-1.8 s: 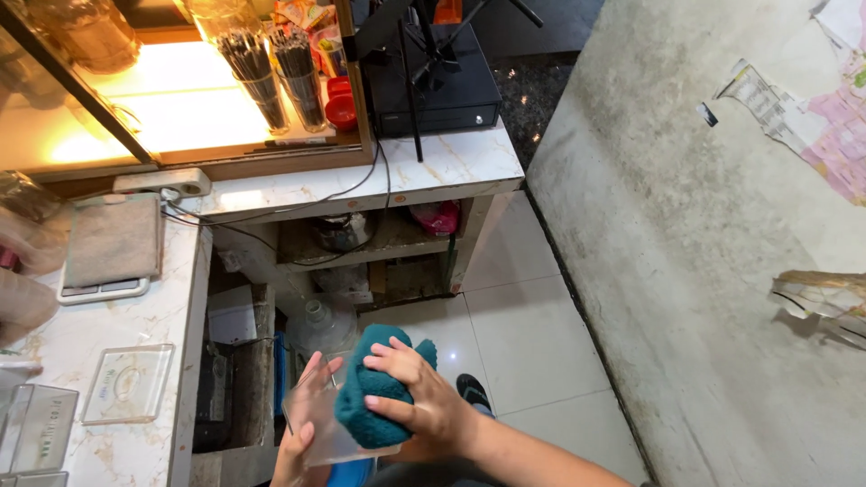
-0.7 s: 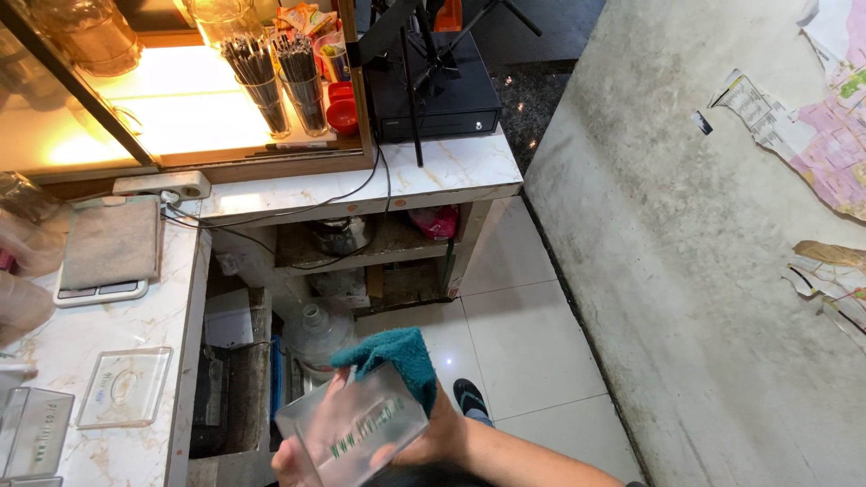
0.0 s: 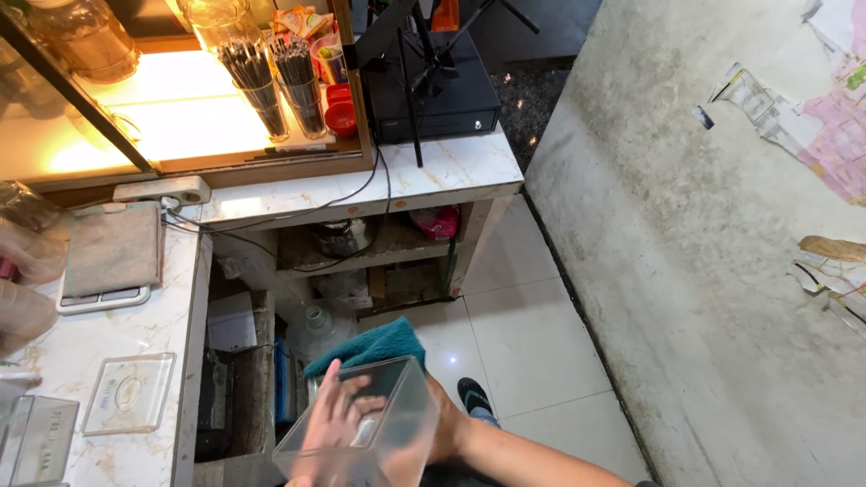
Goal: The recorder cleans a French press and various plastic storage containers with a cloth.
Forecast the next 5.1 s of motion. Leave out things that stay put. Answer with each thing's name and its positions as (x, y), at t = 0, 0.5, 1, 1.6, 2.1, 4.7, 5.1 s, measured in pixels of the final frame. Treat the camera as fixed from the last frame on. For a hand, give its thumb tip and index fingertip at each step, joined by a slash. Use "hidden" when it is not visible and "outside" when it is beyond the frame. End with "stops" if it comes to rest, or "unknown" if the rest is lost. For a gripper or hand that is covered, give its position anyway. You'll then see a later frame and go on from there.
teal cloth: (376, 348) (398, 334) (414, 288) (454, 221) (475, 196) hidden (510, 232)
clear plastic container: (363, 426) (353, 406) (376, 369) (389, 327) (420, 307) (473, 290) (529, 278)
left hand: (323, 413)/(337, 356) (316, 428)/(320, 352) (358, 390)/(330, 325) (374, 310)/(363, 289) (404, 311)/(390, 276) (440, 291)/(426, 296) (562, 283)/(467, 262)
right hand: (382, 460)/(368, 401) (388, 442)/(403, 342) (451, 368)/(418, 294) (476, 277)/(442, 239) (504, 203)/(466, 187) unknown

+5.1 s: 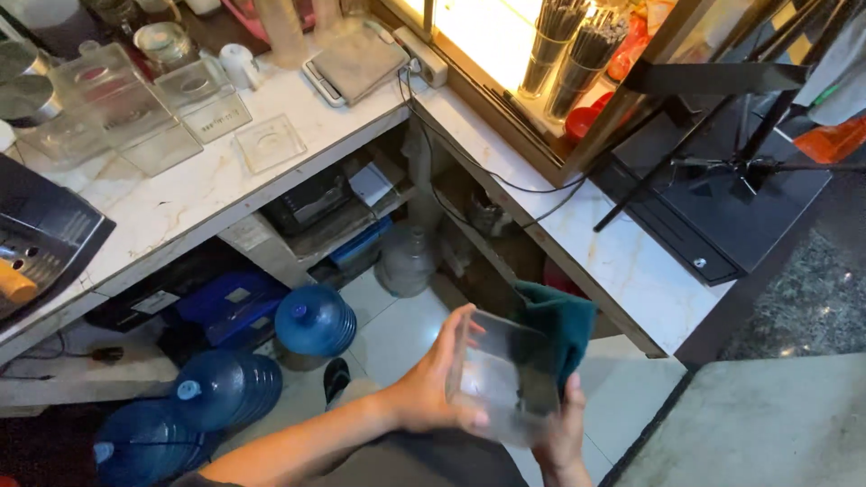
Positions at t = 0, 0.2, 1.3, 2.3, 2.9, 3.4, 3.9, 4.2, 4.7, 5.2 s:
teal cloth: (558, 329) (559, 322) (519, 349) (424, 341) (347, 327) (308, 323) (308, 327) (339, 324) (266, 334) (287, 361)
clear plastic container: (503, 379) (503, 367) (466, 366) (374, 328) (294, 372) (267, 351) (279, 309) (282, 371) (294, 392) (285, 388)
left hand: (483, 418)/(460, 303) (485, 419)/(458, 304) (425, 370)/(478, 299) (341, 333)/(364, 277) (275, 340)/(323, 322) (253, 304)/(303, 288) (256, 277)/(299, 270) (268, 320)/(320, 316) (302, 351)/(342, 308) (271, 327)/(329, 281)
right hand: (577, 379)/(534, 365) (574, 370)/(532, 357) (555, 373)/(518, 346) (403, 364)/(431, 350) (335, 366)/(377, 323) (287, 367)/(358, 308) (291, 367)/(352, 314) (324, 363)/(361, 324) (261, 376)/(297, 301) (288, 394)/(309, 333)

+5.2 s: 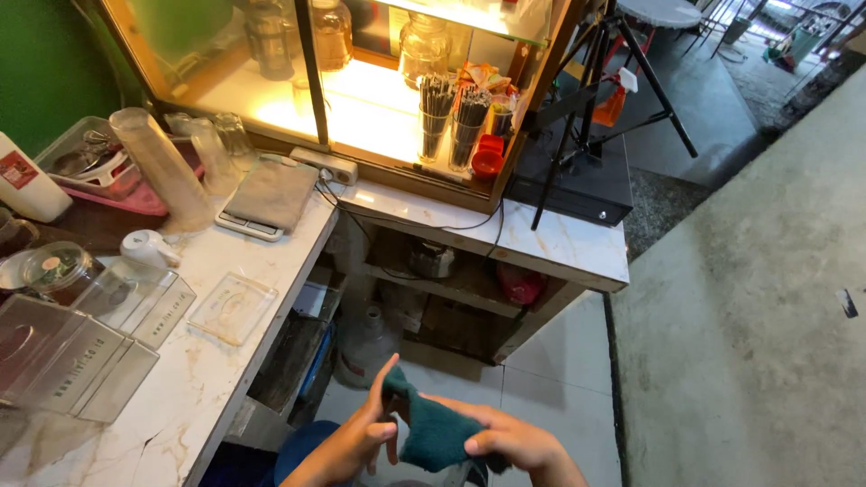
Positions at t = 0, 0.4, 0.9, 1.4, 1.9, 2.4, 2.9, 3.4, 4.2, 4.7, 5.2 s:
teal cloth: (434, 427) (397, 411) (436, 424) (406, 316) (370, 260) (366, 255) (378, 256) (232, 406) outside outside outside
clear plastic container: (426, 467) (413, 467) (333, 438) (194, 412) (163, 422) stops
clear square plastic lid: (233, 308) (233, 308) (233, 308) (233, 308) (233, 308) (233, 308) (255, 303) (240, 450) outside outside outside
left hand: (387, 418)/(387, 359) (375, 410)/(374, 372) (287, 421)/(278, 384) (144, 415)/(148, 419) (125, 422)/(119, 436) (271, 301)/(247, 288) (281, 309)/(264, 291) (222, 446)/(227, 419) outside outside outside
right hand: (471, 442)/(423, 400) (435, 420)/(391, 379) (468, 418)/(440, 419) (441, 306)/(411, 298) (386, 227)/(356, 243) (381, 218)/(346, 238) (397, 227)/(360, 247) (247, 471)/(207, 408) outside outside outside

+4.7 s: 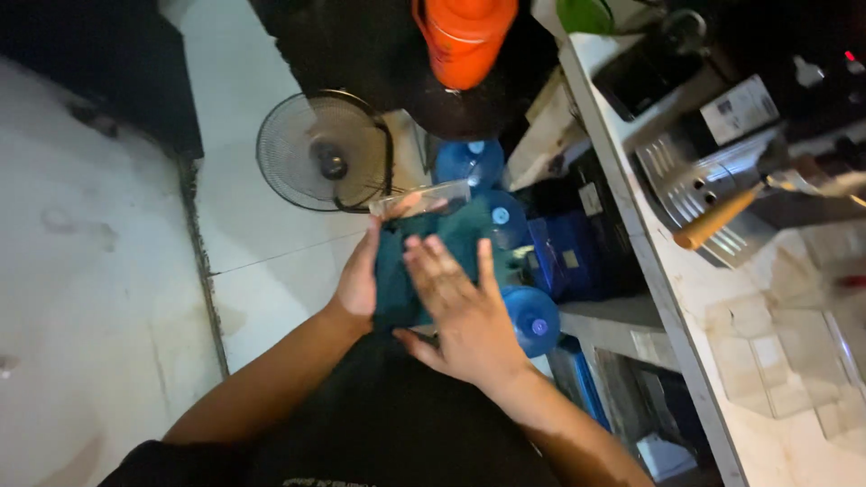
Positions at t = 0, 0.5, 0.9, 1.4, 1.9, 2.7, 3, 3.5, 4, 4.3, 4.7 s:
teal cloth: (426, 268) (356, 182) (306, 108) (293, 82) (327, 51) (342, 20) (347, 44) (425, 99) (390, 118) (400, 133) (390, 124)
clear square plastic lid: (419, 210) (340, 134) (276, 100) (251, 62) (296, 57) (334, 30) (307, 5) (331, 54) (361, 106) (369, 108) (366, 113)
left hand: (366, 211)/(418, 192) (272, 133)/(337, 117) (237, 82)/(290, 65) (198, 10)/outside (255, 7)/outside (272, 39)/(341, 29) outside (287, 8)/outside (330, 50)/(348, 58) (344, 58)/(357, 67) (346, 69)/(360, 76)
right hand: (399, 330)/(413, 249) (323, 253)/(332, 182) (260, 145)/(301, 62) (268, 111)/(298, 36) (301, 72)/outside (289, 98)/(292, 8) (340, 115)/(310, 60) (463, 69)/(455, 62) (415, 113)/(403, 95) (402, 133)/(417, 122) (382, 100)/(399, 117)

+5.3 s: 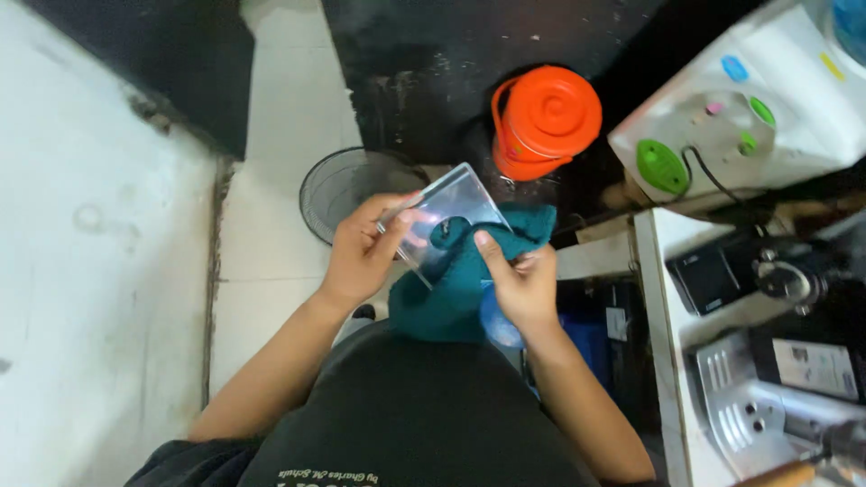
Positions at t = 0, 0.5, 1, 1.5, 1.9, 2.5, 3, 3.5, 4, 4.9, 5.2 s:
teal cloth: (463, 277) (434, 283) (452, 282) (459, 303) (459, 321) (497, 311) (516, 325) (474, 294) (458, 282) (478, 275) (486, 257)
clear square plastic lid: (444, 226) (412, 234) (416, 212) (461, 229) (445, 267) (468, 276) (502, 273) (462, 241) (427, 220) (444, 213) (442, 226)
left hand: (403, 216)/(414, 197) (372, 224)/(377, 206) (378, 222)/(379, 202) (417, 249)/(409, 233) (395, 242)/(436, 246) (425, 250)/(453, 254) (469, 238)/(479, 258) (423, 214)/(442, 229) (382, 213)/(410, 219) (407, 195)/(425, 211) (421, 216)/(435, 234)
right hand: (483, 235)/(483, 243) (458, 240)/(458, 238) (464, 246)/(467, 250) (476, 265)/(499, 289) (463, 305)/(461, 296) (500, 285)/(499, 283) (520, 298)/(525, 311) (486, 275)/(487, 277) (467, 237)/(468, 239) (457, 252)/(467, 242) (475, 215)/(480, 218)

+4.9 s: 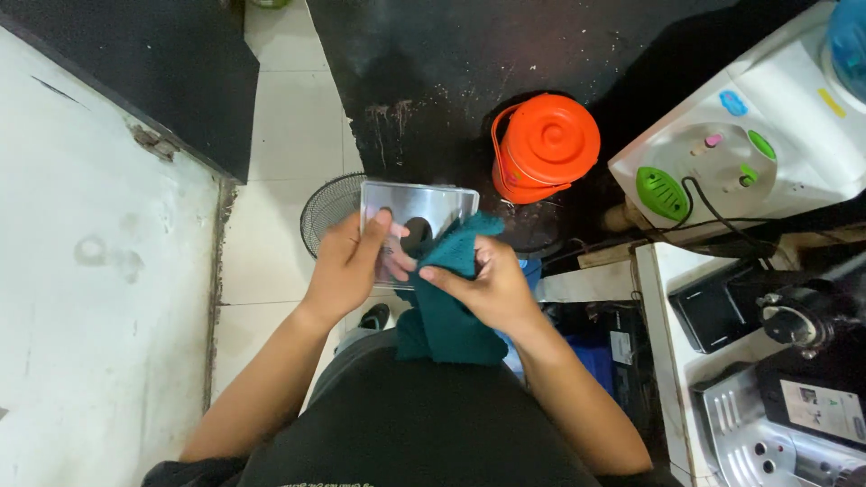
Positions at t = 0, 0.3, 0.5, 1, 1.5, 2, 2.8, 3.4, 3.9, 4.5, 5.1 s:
teal cloth: (451, 298) (459, 279) (435, 300) (437, 300) (459, 302) (479, 326) (492, 346) outside outside outside outside
clear square plastic lid: (417, 234) (414, 248) (400, 234) (396, 237) (421, 256) (443, 270) (496, 277) (483, 435) outside outside outside
left hand: (378, 217)/(399, 232) (391, 240)/(408, 255) (367, 228)/(389, 240) (366, 238)/(388, 251) (401, 259)/(415, 270) (408, 249)/(412, 233) (489, 247)/(494, 262) (505, 423)/(490, 428) outside outside outside
right hand: (429, 274)/(440, 264) (447, 237)/(452, 240) (430, 264)/(432, 261) (433, 254)/(436, 258) (460, 250)/(461, 257) (480, 286)/(495, 293) (513, 327)/(499, 326) outside outside outside outside

